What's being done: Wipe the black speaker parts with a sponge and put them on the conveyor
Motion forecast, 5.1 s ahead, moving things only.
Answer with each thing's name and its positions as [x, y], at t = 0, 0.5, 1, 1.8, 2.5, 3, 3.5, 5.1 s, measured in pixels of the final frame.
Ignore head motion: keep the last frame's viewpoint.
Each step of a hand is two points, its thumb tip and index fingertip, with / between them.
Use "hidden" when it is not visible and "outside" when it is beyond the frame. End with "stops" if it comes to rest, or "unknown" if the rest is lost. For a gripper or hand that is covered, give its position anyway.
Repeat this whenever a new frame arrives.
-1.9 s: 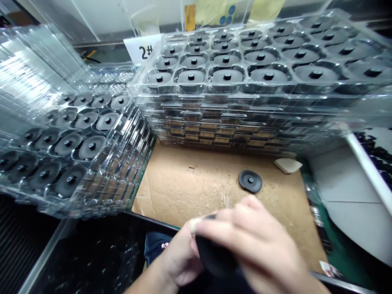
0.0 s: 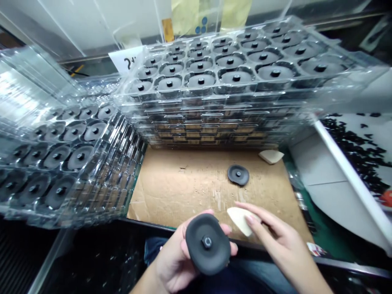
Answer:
black oval speaker part: [207, 243] [200, 251] [196, 226] [207, 230] [205, 257] [213, 262] [209, 281] hidden
cream wedge sponge: [241, 219] [190, 220] hidden hidden hidden [218, 238] hidden [194, 247]
left hand: [206, 255]/[213, 216] [197, 247]/[203, 211] [186, 238]/[190, 200] [208, 250]/[212, 216] [198, 267]/[206, 222] [210, 265]/[219, 237] [209, 270]/[213, 238] unknown
right hand: [246, 218]/[237, 209] [218, 232]/[199, 216] unknown

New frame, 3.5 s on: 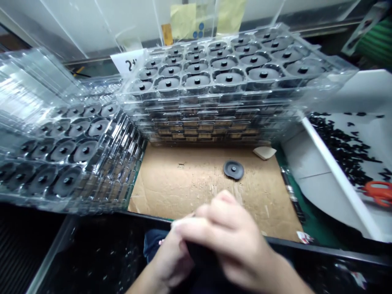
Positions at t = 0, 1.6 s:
right hand: [206, 234]/[183, 233] [203, 221]/[184, 221]

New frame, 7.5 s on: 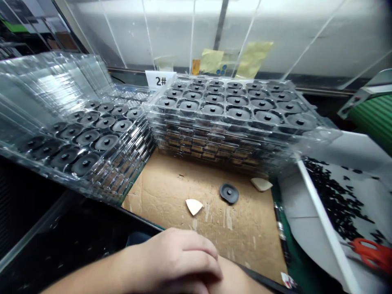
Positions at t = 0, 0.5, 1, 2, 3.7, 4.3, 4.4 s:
black oval speaker part: [229, 194] [226, 189] [177, 206] [160, 196] [197, 223] [186, 194] [186, 198]
cream wedge sponge: [194, 207] [194, 207] [194, 207] [190, 207] [177, 213] [204, 224] [206, 219]
left hand: outside/[228, 285] [176, 239]/[176, 252] [179, 196]/[195, 197] [159, 210]/[170, 200] [197, 238]/[205, 220] [173, 209]/[183, 199] [176, 205]/[184, 199]
right hand: [178, 277]/[178, 252] [223, 193]/[234, 180] [181, 247]/[198, 202] [191, 209]/[188, 203] [200, 217]/[183, 208] [205, 231]/[203, 215] [208, 222]/[206, 213]

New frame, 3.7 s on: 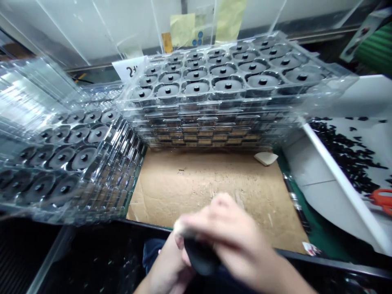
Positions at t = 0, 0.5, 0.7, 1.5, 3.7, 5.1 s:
black oval speaker part: [201, 252] [178, 216] [181, 215] [197, 240] [211, 240] hidden
cream wedge sponge: [179, 225] [215, 216] [216, 211] [194, 223] [205, 203] [195, 228]
left hand: [209, 248]/[214, 219] [174, 219]/[186, 201] [178, 213]/[187, 200] [199, 232]/[197, 214] [204, 238]/[211, 213] [206, 246]/[217, 218]
right hand: [207, 226]/[185, 218] [218, 224]/[212, 207] [219, 214]/[215, 204] [201, 227]/[188, 222] [221, 216]/[205, 208] [224, 238]/[200, 240]

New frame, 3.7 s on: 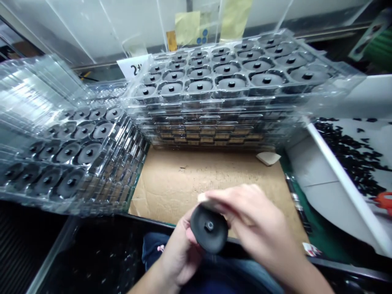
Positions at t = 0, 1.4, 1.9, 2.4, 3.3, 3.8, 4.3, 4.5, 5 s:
black oval speaker part: [209, 227] [214, 245] [201, 237] [205, 247] [195, 221] [198, 222] [207, 236] [197, 230] [195, 228]
cream wedge sponge: [205, 198] [195, 221] [241, 205] [192, 212] [196, 232] [210, 211] [194, 206] [213, 208] [188, 207]
left hand: [203, 231]/[211, 209] [205, 239]/[216, 214] [185, 242]/[201, 208] [198, 243]/[215, 222] [190, 227]/[193, 201] [196, 230]/[197, 198] [199, 227]/[218, 223] [192, 225]/[203, 209] [195, 220]/[204, 213]
right hand: [221, 211]/[205, 203] [222, 231]/[199, 232] [240, 209]/[236, 197] [214, 226]/[195, 223] [199, 233]/[181, 230] [227, 222]/[209, 208] [216, 214]/[196, 214] [220, 205]/[212, 202] [199, 219]/[181, 216]

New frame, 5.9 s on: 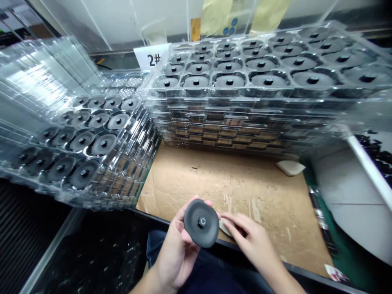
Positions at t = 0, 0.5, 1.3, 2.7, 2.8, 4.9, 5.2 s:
black oval speaker part: [202, 223] [210, 239] [213, 252] [198, 247] [201, 246] hidden hidden
cream wedge sponge: [225, 226] [204, 219] [195, 227] [213, 198] stops
left hand: [204, 241]/[195, 199] [208, 229]/[209, 203] [212, 234]/[226, 222] [206, 286]/[187, 189] [211, 283]/[189, 189] [132, 77]/[129, 76] [113, 105]/[121, 105]
right hand: [229, 218]/[223, 216] [222, 231]/[201, 219] [228, 225]/[209, 216] [205, 255]/[205, 251] [210, 255]/[213, 253] unknown

